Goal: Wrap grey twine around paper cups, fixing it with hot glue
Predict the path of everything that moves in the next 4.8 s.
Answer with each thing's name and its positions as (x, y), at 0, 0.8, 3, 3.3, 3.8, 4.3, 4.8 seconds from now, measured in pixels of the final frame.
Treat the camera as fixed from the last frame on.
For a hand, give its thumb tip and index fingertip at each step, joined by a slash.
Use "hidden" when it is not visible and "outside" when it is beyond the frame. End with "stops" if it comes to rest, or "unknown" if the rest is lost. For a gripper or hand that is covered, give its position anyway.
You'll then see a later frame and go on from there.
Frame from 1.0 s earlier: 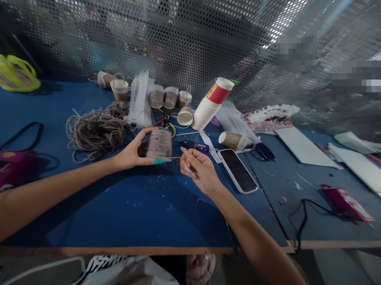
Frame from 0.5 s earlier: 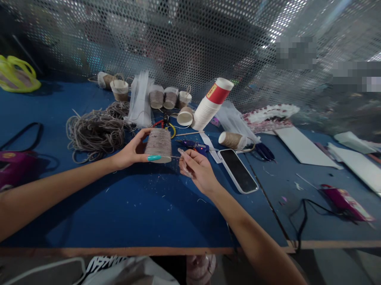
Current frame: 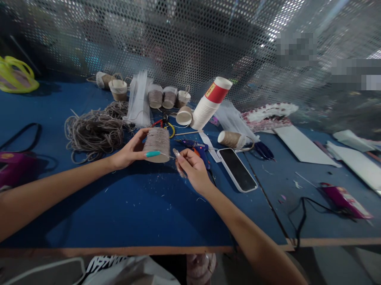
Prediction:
twine-wrapped paper cup: (157, 145) (158, 148) hidden (155, 147) (162, 157) (169, 157) (165, 151)
right hand: (184, 152)/(187, 161) (205, 153)/(209, 147) (175, 181)/(177, 171) (175, 178)/(182, 166) (161, 183)/(189, 161) (169, 173)/(197, 153) (173, 172)/(192, 156)

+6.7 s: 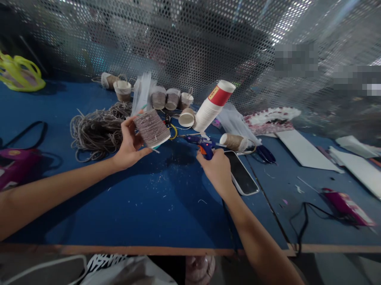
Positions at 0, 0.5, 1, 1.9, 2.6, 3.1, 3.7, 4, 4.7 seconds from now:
twine-wrapped paper cup: (152, 129) (153, 128) (154, 129) (152, 127) (158, 134) (159, 135) stops
left hand: (161, 151)/(147, 120) (162, 148)/(148, 114) (162, 148)/(149, 114) (161, 147)/(147, 114) (164, 150)/(157, 119) (165, 151)/(158, 120) (164, 151)/(157, 120) (164, 150)/(159, 122) (164, 147)/(159, 125)
right hand: (204, 151)/(213, 152) (197, 157)/(210, 153) (198, 156)/(207, 153) (205, 153)/(214, 151) (192, 169)/(193, 162) (184, 171)/(184, 162) (187, 168)/(189, 160) (180, 173)/(181, 169) (185, 169)/(187, 170)

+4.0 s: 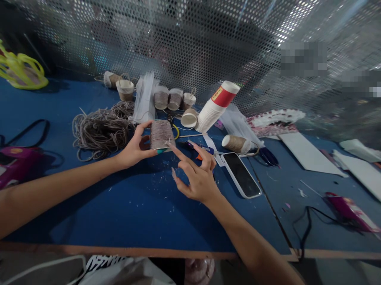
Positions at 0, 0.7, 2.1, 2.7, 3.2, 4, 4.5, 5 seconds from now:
twine-wrapped paper cup: (162, 135) (163, 137) (165, 144) stops
tangled bundle of grey twine: (103, 130) (103, 130) (103, 130) (103, 130) (96, 134) (97, 132) (97, 134) (93, 135)
left hand: (166, 150)/(161, 122) (166, 148)/(161, 125) (170, 155)/(169, 125) (139, 119)/(142, 117) (137, 110)/(142, 113) (131, 113)/(135, 112) unknown
right hand: (182, 174)/(183, 170) (187, 170)/(189, 172) (181, 168)/(192, 150) (191, 159)/(197, 146) (177, 125)/(180, 116) (153, 98)/(151, 105) (197, 76)/(193, 76) (240, 68)/(233, 68)

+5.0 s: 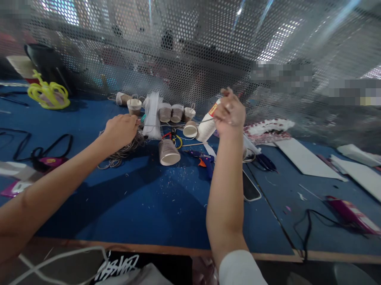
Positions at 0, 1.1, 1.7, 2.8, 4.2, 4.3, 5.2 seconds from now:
left hand: (144, 121)/(139, 124) (151, 123)/(149, 134) (157, 120)/(155, 133) (149, 133)/(145, 140) (150, 121)/(150, 113) (148, 121)/(148, 110) (144, 117)/(141, 128)
right hand: (231, 91)/(225, 91) (226, 98)/(228, 105) (184, 124)/(181, 111) (143, 120)/(161, 135) (148, 138)/(148, 125) (150, 128)/(150, 130) unknown

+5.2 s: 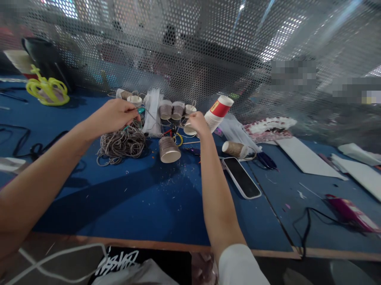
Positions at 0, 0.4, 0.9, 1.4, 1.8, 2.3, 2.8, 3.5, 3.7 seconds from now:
left hand: (144, 114)/(142, 125) (151, 114)/(149, 126) (153, 113)/(154, 113) (151, 101)/(150, 111) (96, 61)/(111, 72) (152, 103)/(158, 107) (152, 110)/(157, 115) (151, 110)/(155, 113) (148, 108)/(149, 105)

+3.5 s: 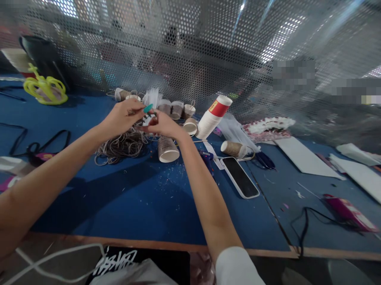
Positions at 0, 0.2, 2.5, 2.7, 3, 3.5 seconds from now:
left hand: (150, 109)/(154, 113) (147, 107)/(147, 104) (135, 88)/(136, 98) (124, 75)/(141, 86) unknown
right hand: (146, 127)/(150, 117) (150, 116)/(152, 124) unknown

